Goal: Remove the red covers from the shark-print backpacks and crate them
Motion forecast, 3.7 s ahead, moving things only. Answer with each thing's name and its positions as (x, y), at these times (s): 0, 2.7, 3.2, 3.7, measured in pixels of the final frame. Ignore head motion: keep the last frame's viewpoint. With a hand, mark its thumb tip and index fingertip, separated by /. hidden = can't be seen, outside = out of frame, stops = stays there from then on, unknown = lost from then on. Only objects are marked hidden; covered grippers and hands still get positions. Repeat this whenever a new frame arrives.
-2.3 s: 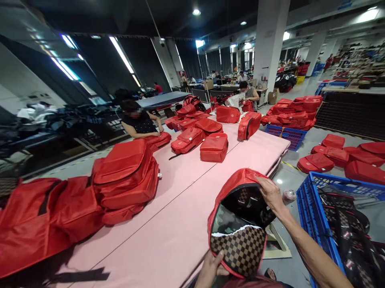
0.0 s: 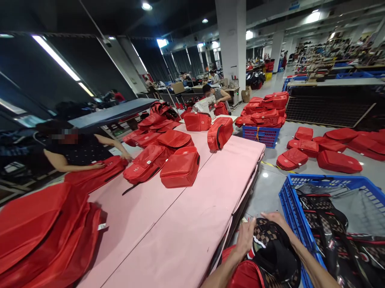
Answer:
checkered shark-print backpack with red cover/lining: (265, 256) (276, 280) (273, 281) (282, 263)
left hand: (257, 215)/(252, 230) (244, 250)/(250, 261) (251, 236)/(253, 234) (256, 246)/(253, 251)
right hand: (264, 207)/(273, 218) outside outside/(298, 283) (333, 285)/outside

